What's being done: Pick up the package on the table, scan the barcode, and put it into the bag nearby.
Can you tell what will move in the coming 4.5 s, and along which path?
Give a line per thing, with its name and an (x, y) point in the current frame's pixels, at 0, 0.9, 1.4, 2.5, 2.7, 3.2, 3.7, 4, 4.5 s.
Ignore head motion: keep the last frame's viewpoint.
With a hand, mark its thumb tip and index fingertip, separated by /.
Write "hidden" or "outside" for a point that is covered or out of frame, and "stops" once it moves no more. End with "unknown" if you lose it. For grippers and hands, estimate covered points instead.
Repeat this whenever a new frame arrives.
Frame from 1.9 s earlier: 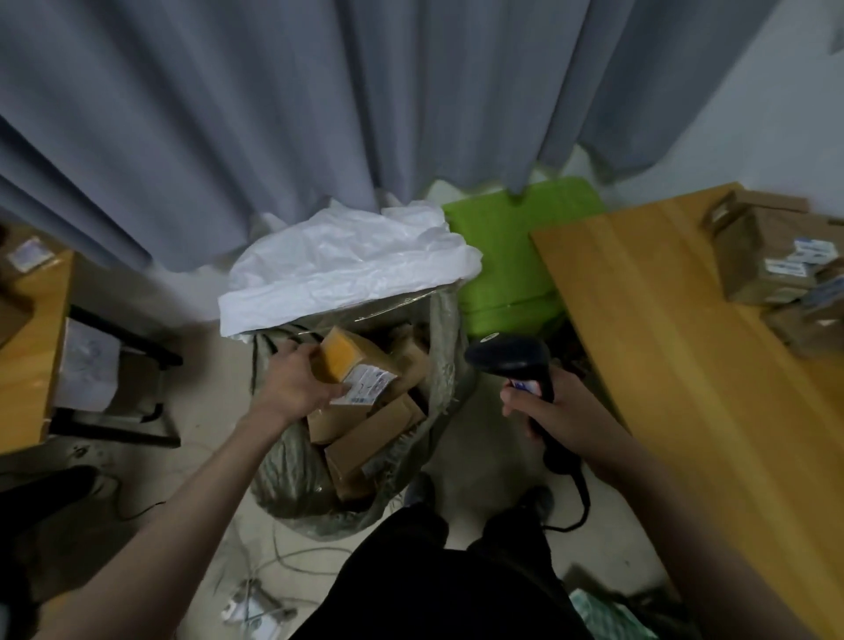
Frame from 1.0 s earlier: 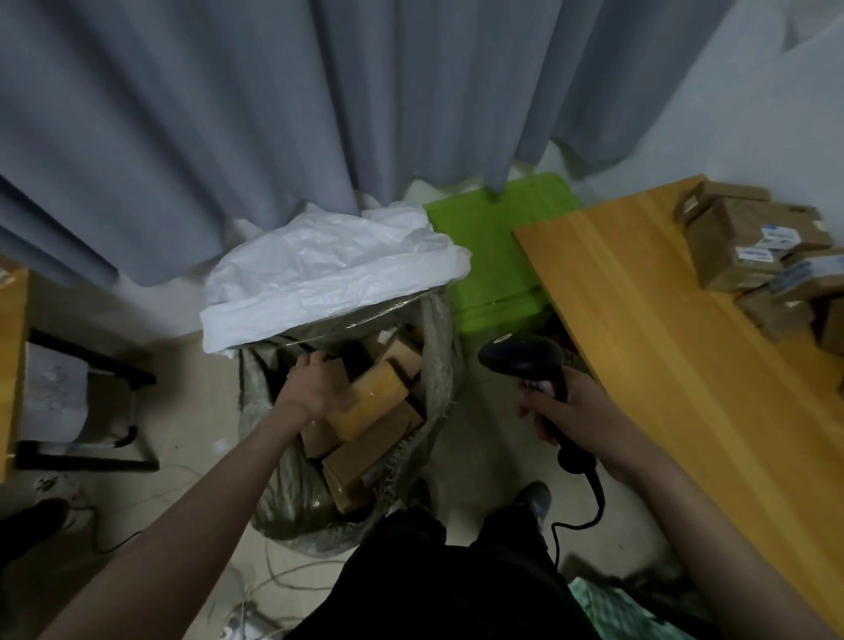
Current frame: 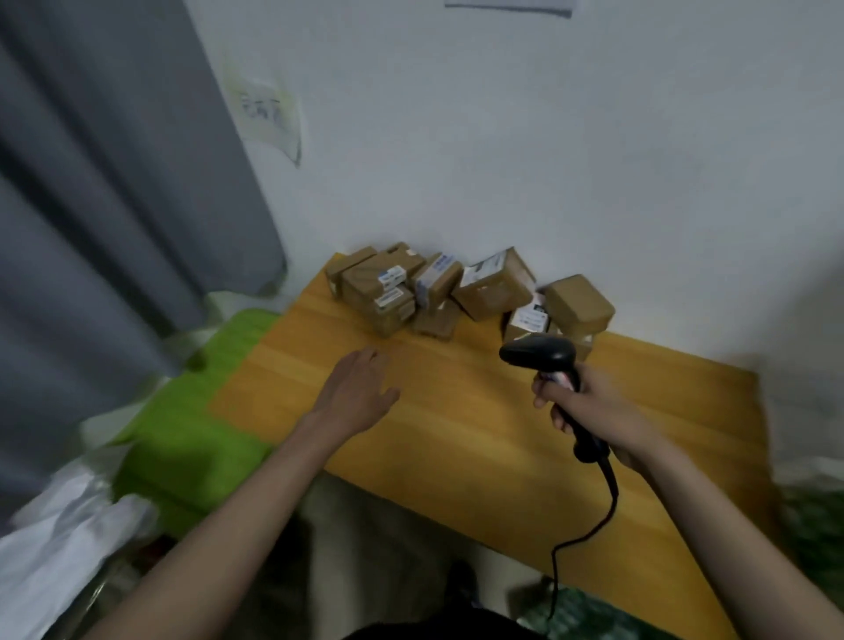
black barcode scanner: (551, 367) (551, 263) (514, 263) (542, 405) (559, 397) (535, 383) (535, 375) (538, 377) (557, 394)
brown box with white and black shipping label: (494, 284) (494, 284) (492, 297) (468, 420) (470, 415) (474, 418) (474, 417) (475, 417) (469, 424)
left hand: (402, 381)/(390, 349) (468, 285)/(456, 285) (467, 277)/(460, 291) (446, 396)/(428, 385) (470, 415)/(460, 377) (462, 409)/(454, 372) (465, 409)/(454, 368) (462, 418)/(457, 364) (467, 434)/(456, 383)
right hand: (540, 386)/(538, 391) (539, 277)/(543, 266) (505, 272)/(508, 268) (528, 420)/(530, 413) (551, 414)/(553, 405) (555, 389)/(529, 374) (555, 378)/(528, 365) (560, 381)/(533, 366) (586, 415)/(564, 396)

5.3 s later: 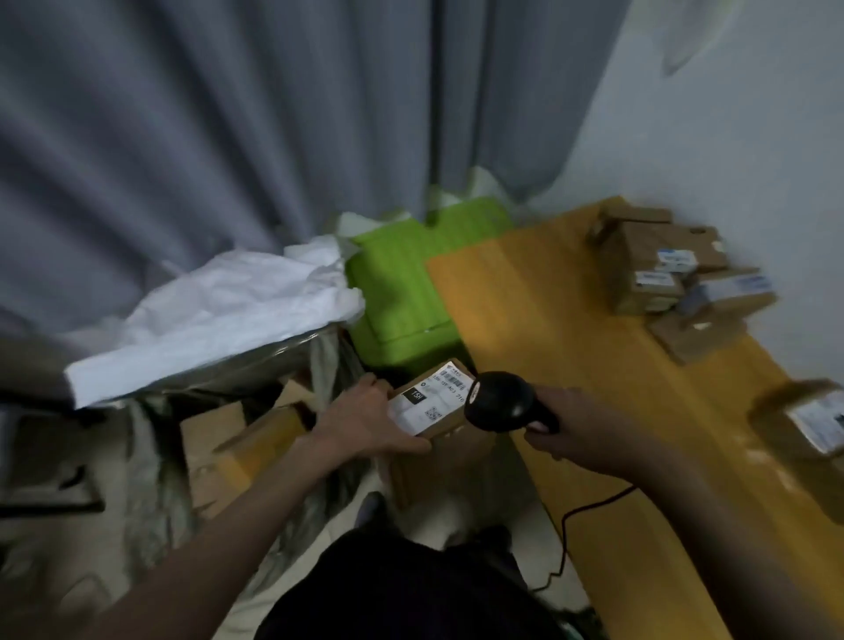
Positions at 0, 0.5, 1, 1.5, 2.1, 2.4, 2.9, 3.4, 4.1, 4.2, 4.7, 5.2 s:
black barcode scanner: (509, 404) (330, 403) (308, 406) (363, 388) (701, 389) (805, 418) outside outside (763, 469) (746, 462) (734, 442) (800, 476)
brown box with white and black shipping label: (433, 401) (274, 413) (261, 410) (196, 432) hidden hidden hidden hidden hidden hidden hidden hidden
brown box with blue-printed tape and red handwriting: (725, 294) (725, 294) (725, 294) (725, 294) (725, 294) (725, 294) (725, 294) (721, 294) (645, 422) (646, 422) (644, 419) (702, 424)
left hand: (432, 445)/(393, 392) (220, 462)/(183, 412) (220, 443)/(190, 393) (259, 389)/(244, 364) (547, 332)/(539, 291) (640, 351)/(625, 315) (723, 309)/(709, 285) (728, 313)/(718, 271) (632, 416)/(667, 392) (638, 418)/(666, 385) (652, 373)/(622, 390) (686, 404)/(687, 383)
right hand: (527, 430)/(520, 424) (357, 425)/(352, 416) (332, 427)/(314, 421) (383, 417)/(388, 407) (694, 426)/(692, 411) (790, 456)/(790, 436) (832, 433)/outside (833, 468)/(841, 460) (740, 477)/(752, 469) (723, 469)/(732, 461) (710, 429)/(714, 435) (760, 464)/(778, 463)

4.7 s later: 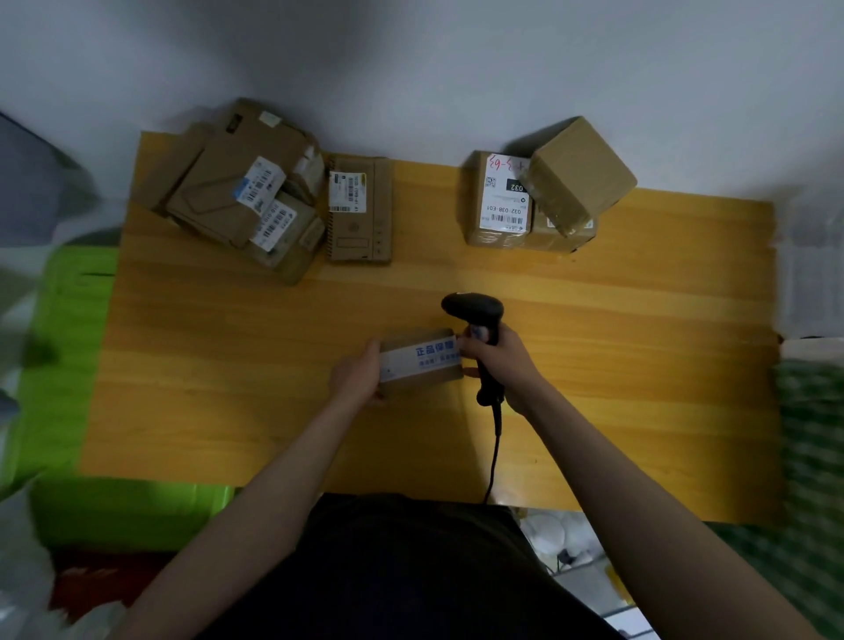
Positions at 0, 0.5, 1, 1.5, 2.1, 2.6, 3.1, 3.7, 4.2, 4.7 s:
black barcode scanner: (481, 327) (538, 336) (592, 356) (641, 390) (654, 521) (546, 601) outside outside outside outside
brown box with blue-printed tape and red handwriting: (419, 362) (451, 341) (469, 355) (449, 374) (409, 387) (301, 525) outside outside outside outside
left hand: (379, 335)/(381, 367) (422, 377)/(406, 329) (427, 357)/(420, 333) (436, 448)/(417, 404) (392, 483)/(359, 434) (287, 630)/(257, 574) outside outside outside outside
right hand: (459, 341)/(466, 333) (510, 361)/(518, 336) (555, 371)/(554, 355) (606, 430)/(602, 410) (641, 561)/(644, 564) outside/(563, 622) outside outside outside outside

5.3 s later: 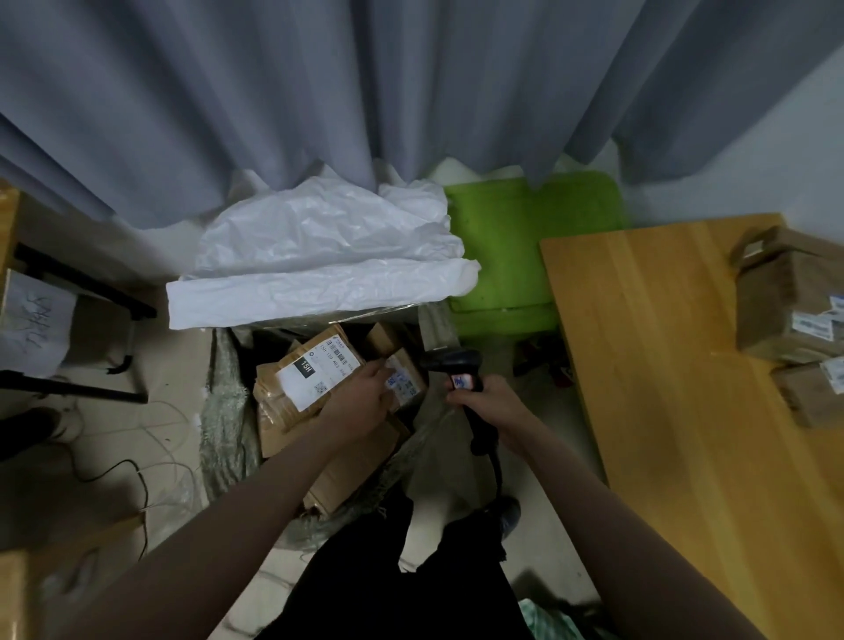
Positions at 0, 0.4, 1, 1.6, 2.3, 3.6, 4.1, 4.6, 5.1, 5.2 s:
black barcode scanner: (460, 376) (623, 365) outside outside outside outside outside outside (761, 483) (705, 471)
flat brown box with blue and white sticker: (804, 286) (804, 286) (804, 286) (811, 290) (822, 342) outside outside outside (537, 393) (493, 407)
left hand: (389, 386)/(389, 362) (503, 321)/(504, 290) (811, 403)/(804, 360) outside/(838, 276) outside outside outside outside (546, 469)/(534, 446) (499, 483)/(487, 461)
right hand: (448, 401)/(446, 396) (607, 388)/(604, 382) outside outside outside outside outside outside (745, 531)/(794, 539) (696, 522)/(731, 521)

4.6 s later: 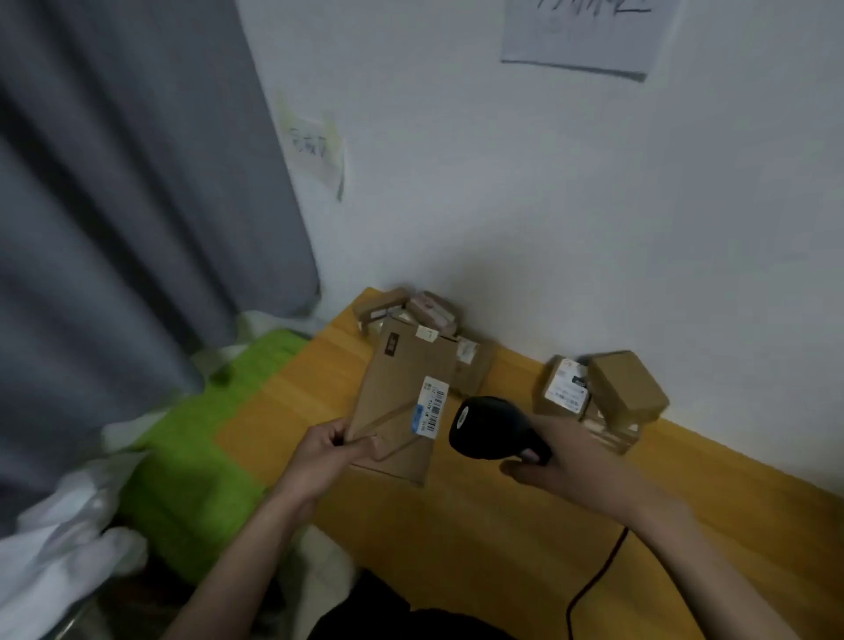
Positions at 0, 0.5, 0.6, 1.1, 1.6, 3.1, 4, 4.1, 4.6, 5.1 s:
black barcode scanner: (496, 430) (269, 585) (228, 621) outside outside outside outside outside outside outside
flat brown box with blue and white sticker: (402, 400) outside outside outside outside outside outside stops
left hand: (381, 444)/(380, 437) outside outside outside outside outside outside outside outside outside
right hand: (503, 468)/(513, 458) (301, 626)/(309, 607) outside outside outside outside outside outside outside outside

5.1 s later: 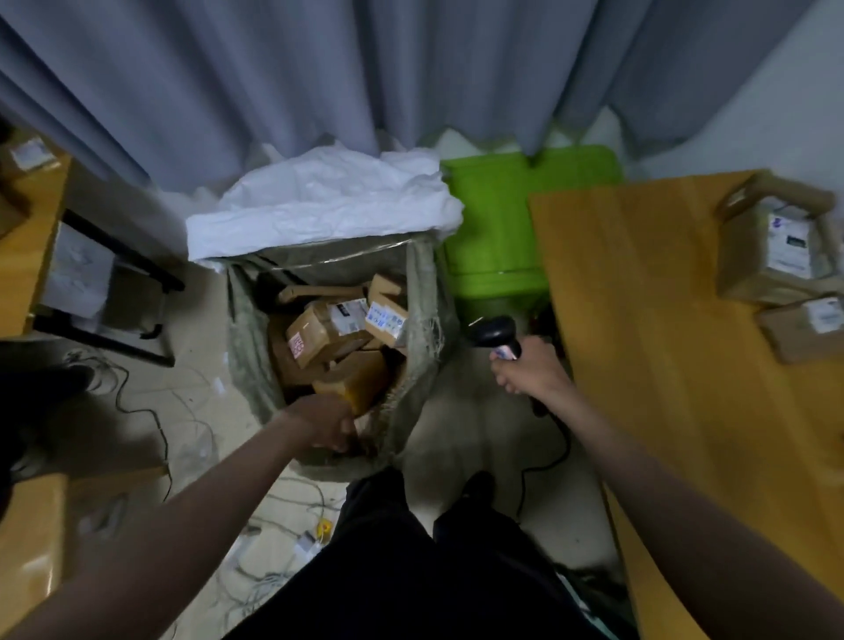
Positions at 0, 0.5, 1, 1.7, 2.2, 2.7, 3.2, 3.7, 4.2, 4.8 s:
black barcode scanner: (498, 338) outside outside outside outside (748, 359) outside outside outside (806, 419)
taped parcel with blue handwritten 1-8: (778, 251) (778, 251) (778, 251) (788, 253) (716, 285) (674, 331) (763, 358) outside outside (630, 361)
grey-green woven bag: (336, 350) (364, 361) stops
left hand: (339, 442)/(342, 434) (639, 343)/(627, 315) (774, 324)/(765, 301) (767, 265)/(815, 257) (749, 301)/(735, 274) (695, 324)/(663, 325) (769, 357)/(719, 350) (843, 397)/(821, 371) outside/(832, 369) (619, 399)/(608, 368)
right hand: (497, 364)/(495, 367) (839, 424)/outside outside outside outside (729, 360)/(731, 356) (807, 399)/(823, 395) outside outside (763, 443)/(762, 434)

